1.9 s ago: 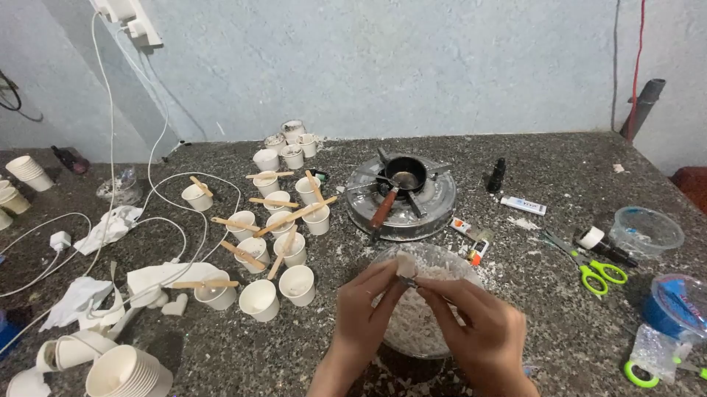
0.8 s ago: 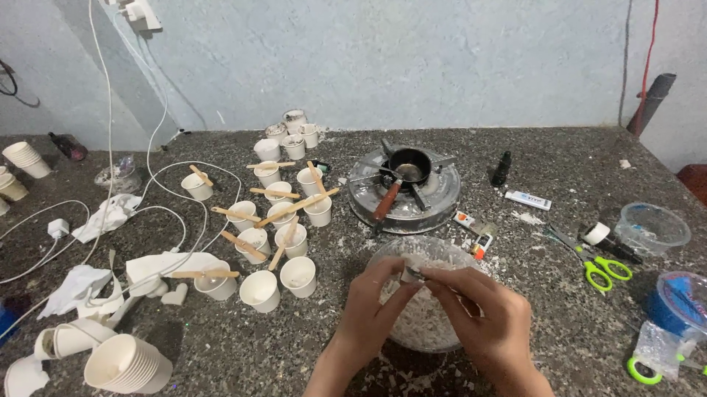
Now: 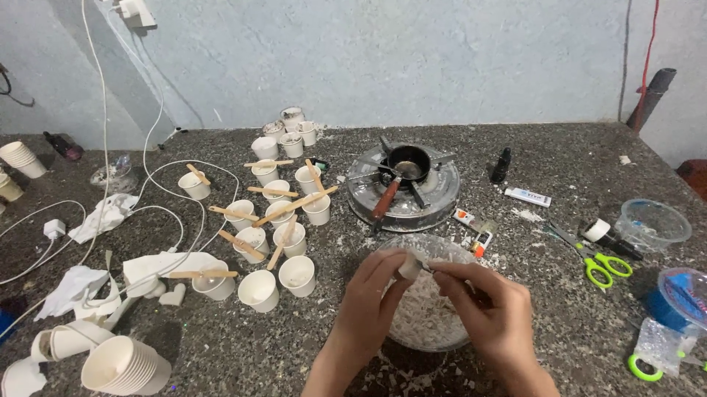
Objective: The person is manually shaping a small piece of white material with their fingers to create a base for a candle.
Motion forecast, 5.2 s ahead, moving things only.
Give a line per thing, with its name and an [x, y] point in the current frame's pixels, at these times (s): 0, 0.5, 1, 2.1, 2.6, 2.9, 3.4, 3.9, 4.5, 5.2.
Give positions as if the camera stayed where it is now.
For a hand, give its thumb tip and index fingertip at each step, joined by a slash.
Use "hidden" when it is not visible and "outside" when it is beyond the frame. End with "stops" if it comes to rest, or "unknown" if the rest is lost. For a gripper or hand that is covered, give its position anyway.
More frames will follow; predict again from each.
small white wax piece: [410, 268] [412, 268] [421, 274] [414, 270] [427, 276] [414, 270] [401, 215] [415, 239] stops
small dark craft knife: [437, 273] [445, 260] [441, 262] [440, 270] [447, 260] [433, 265] [434, 237] [438, 250] [449, 248] [441, 257]
left hand: [408, 276]/[413, 255] [410, 278]/[420, 274] [416, 283]/[425, 285] [406, 278]/[419, 278] [423, 284]/[430, 290] [409, 277]/[420, 282] [389, 225]/[405, 234] [411, 248]/[417, 239] [395, 245]/[414, 249] [398, 248]/[411, 266]
right hand: [440, 280]/[433, 269] [451, 270]/[447, 257] [450, 270]/[445, 261] [445, 278]/[441, 266] [456, 272]/[450, 263] [439, 276]/[432, 262] [434, 250]/[431, 236] [443, 261]/[439, 247] [454, 258]/[446, 247] [446, 265]/[441, 255]

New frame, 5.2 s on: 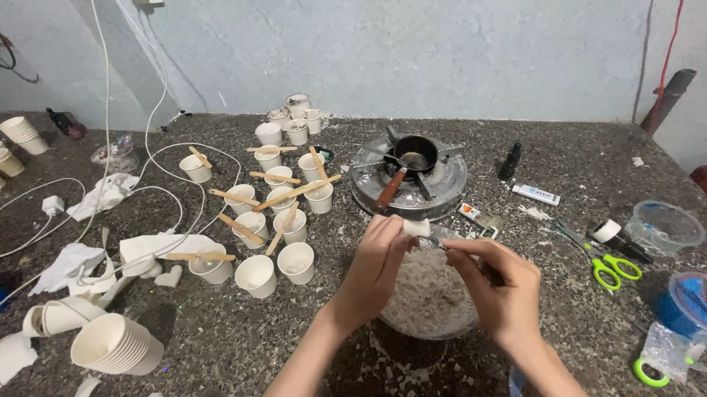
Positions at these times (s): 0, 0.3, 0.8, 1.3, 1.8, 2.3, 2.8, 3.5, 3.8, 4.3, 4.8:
small white wax piece: [416, 228] [427, 239] [430, 241] [451, 161] [458, 130] [427, 224] [421, 236] [424, 239] [423, 238] [422, 240] [415, 235]
small dark craft knife: [446, 248] [452, 246] [454, 245] [479, 173] [482, 151] [448, 232] [436, 255] [439, 255] [442, 252] [443, 251] [474, 231]
left hand: [403, 235]/[415, 256] [420, 246]/[429, 263] [422, 248]/[435, 260] [436, 174]/[444, 171] [441, 140]/[450, 139] [426, 235]/[427, 225] [416, 256]/[414, 233] [419, 259]/[417, 235] [419, 258]/[416, 235] [419, 259]/[417, 236] [411, 252]/[417, 236]
right hand: [451, 257]/[447, 246] [454, 256]/[448, 242] [459, 255]/[453, 240] [481, 175]/[476, 170] [487, 153]/[482, 144] [444, 240]/[447, 230] [438, 261]/[438, 252] [440, 262]/[440, 252] [441, 259]/[441, 250] [444, 254]/[443, 247] [478, 242]/[477, 230]

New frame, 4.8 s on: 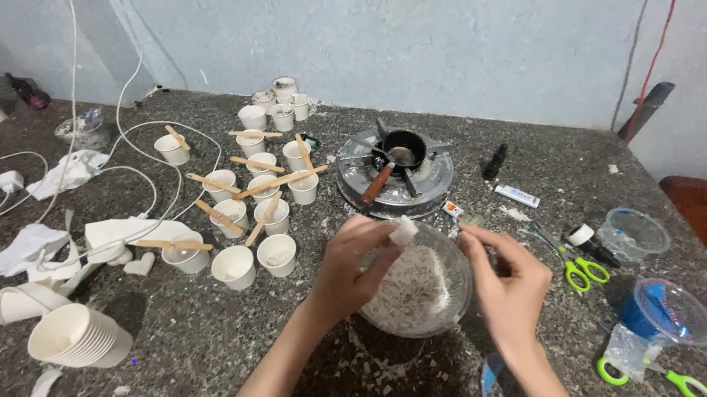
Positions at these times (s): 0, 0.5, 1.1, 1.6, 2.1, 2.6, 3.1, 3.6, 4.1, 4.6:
small white wax piece: [403, 230] [408, 231] [411, 234] [409, 233] [410, 234] [411, 237] [430, 264] [408, 233] [412, 241] [404, 229]
small dark craft knife: [463, 229] [424, 253] [426, 252] [425, 255] [427, 255] [430, 250] [462, 229] [422, 255] [433, 250] [428, 252]
left hand: [398, 248]/[405, 232] [407, 252]/[407, 235] [408, 252]/[409, 232] [406, 254]/[407, 232] [408, 256]/[408, 232] [411, 258]/[412, 240] [427, 274]/[432, 253] [407, 249]/[404, 241] [411, 261]/[413, 253] [399, 247]/[401, 237]
right hand: [466, 241]/[466, 228] [426, 261]/[426, 249] [426, 259]/[427, 249] [428, 259]/[426, 251] [427, 263]/[427, 255] [429, 258]/[430, 250] [467, 236]/[464, 226] [424, 265]/[424, 255] [433, 257]/[432, 247] [431, 259]/[427, 250]

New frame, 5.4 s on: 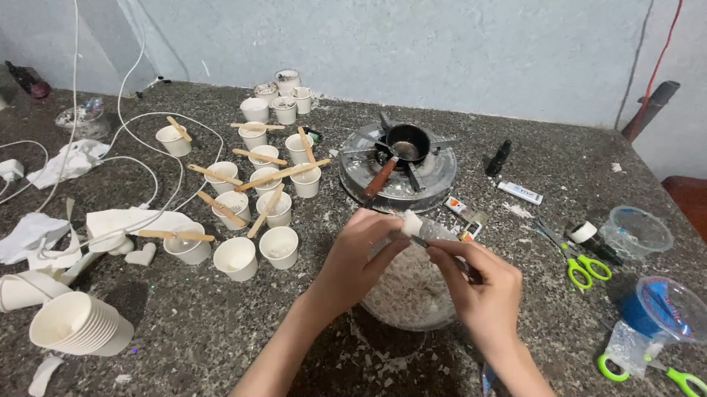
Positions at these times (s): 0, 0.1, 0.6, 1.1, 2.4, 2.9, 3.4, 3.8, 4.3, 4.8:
small white wax piece: [411, 224] [411, 225] [418, 232] [412, 226] [415, 228] [415, 228] [421, 234] [416, 227] [442, 184] [481, 140]
small dark craft knife: [431, 248] [431, 248] [438, 244] [430, 249] [429, 251] [430, 250] [443, 246] [431, 249] [459, 203] [504, 165]
left hand: [407, 242]/[407, 237] [407, 243]/[407, 238] [412, 250]/[418, 236] [408, 243]/[410, 230] [413, 245]/[411, 240] [411, 245]/[408, 241] [418, 252]/[420, 239] [412, 245]/[409, 243] [434, 204]/[442, 190] [473, 171]/[479, 154]
right hand: [432, 257]/[431, 246] [432, 257]/[431, 246] [438, 251]/[434, 240] [431, 257]/[429, 246] [430, 259]/[429, 247] [432, 257]/[429, 248] [441, 253]/[439, 241] [432, 256]/[429, 248] [455, 207]/[456, 202] [503, 165]/[497, 163]

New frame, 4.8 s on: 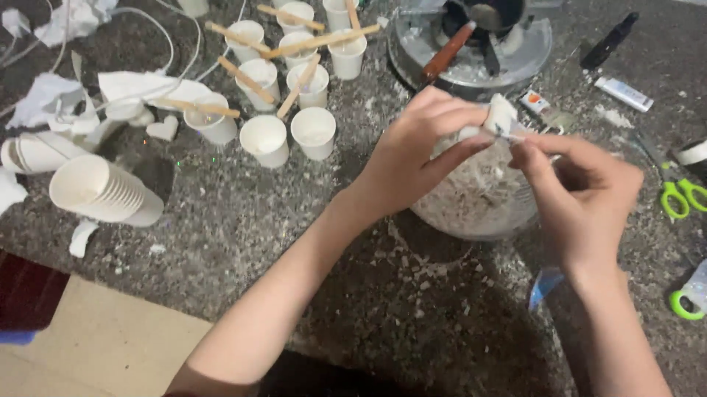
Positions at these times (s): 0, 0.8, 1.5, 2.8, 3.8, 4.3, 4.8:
small white wax piece: [499, 115] [451, 183] [430, 226] [429, 232] stops
small dark craft knife: [523, 142] [476, 188] [446, 229] [445, 229] [451, 226] stops
left hand: [489, 149]/[496, 130] [443, 208]/[451, 184] [425, 238]/[435, 221] [423, 248]/[430, 231] [429, 251]/[438, 236] stops
right hand: [523, 143]/[515, 141] [489, 189]/[472, 195] [448, 233]/[443, 233] [454, 236]/[440, 243] [459, 231]/[444, 239] stops

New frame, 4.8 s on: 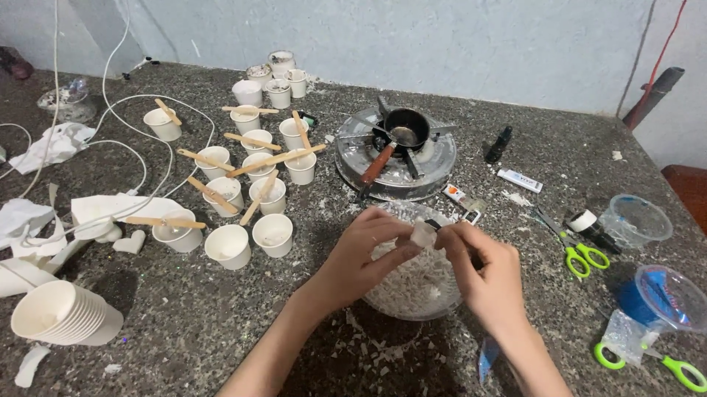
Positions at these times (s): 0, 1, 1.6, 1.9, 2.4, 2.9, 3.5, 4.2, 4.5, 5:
small white wax piece: [423, 234] [414, 230] [409, 216] [411, 219] [412, 222] [415, 226] [412, 225] [417, 225] [411, 221] [412, 221]
small dark craft knife: [441, 229] [433, 232] [424, 238] [426, 237] [429, 237] [433, 234] [429, 237] [432, 234] [426, 240] [428, 241]
left hand: [416, 253]/[426, 237] [411, 247]/[416, 232] [405, 235]/[413, 220] [406, 236]/[413, 225] [407, 237]/[414, 231] [408, 240]/[418, 230] [408, 241]/[416, 225] [411, 241]/[415, 233] [407, 237]/[410, 233] [408, 230]/[416, 220]
right hand: [449, 235]/[432, 245] [439, 237]/[432, 231] [425, 246]/[424, 236] [427, 245]/[426, 238] [433, 247]/[430, 242] [435, 242]/[430, 235] [428, 242]/[429, 238] [433, 242]/[431, 233] [427, 249]/[425, 239] [424, 244]/[424, 240]

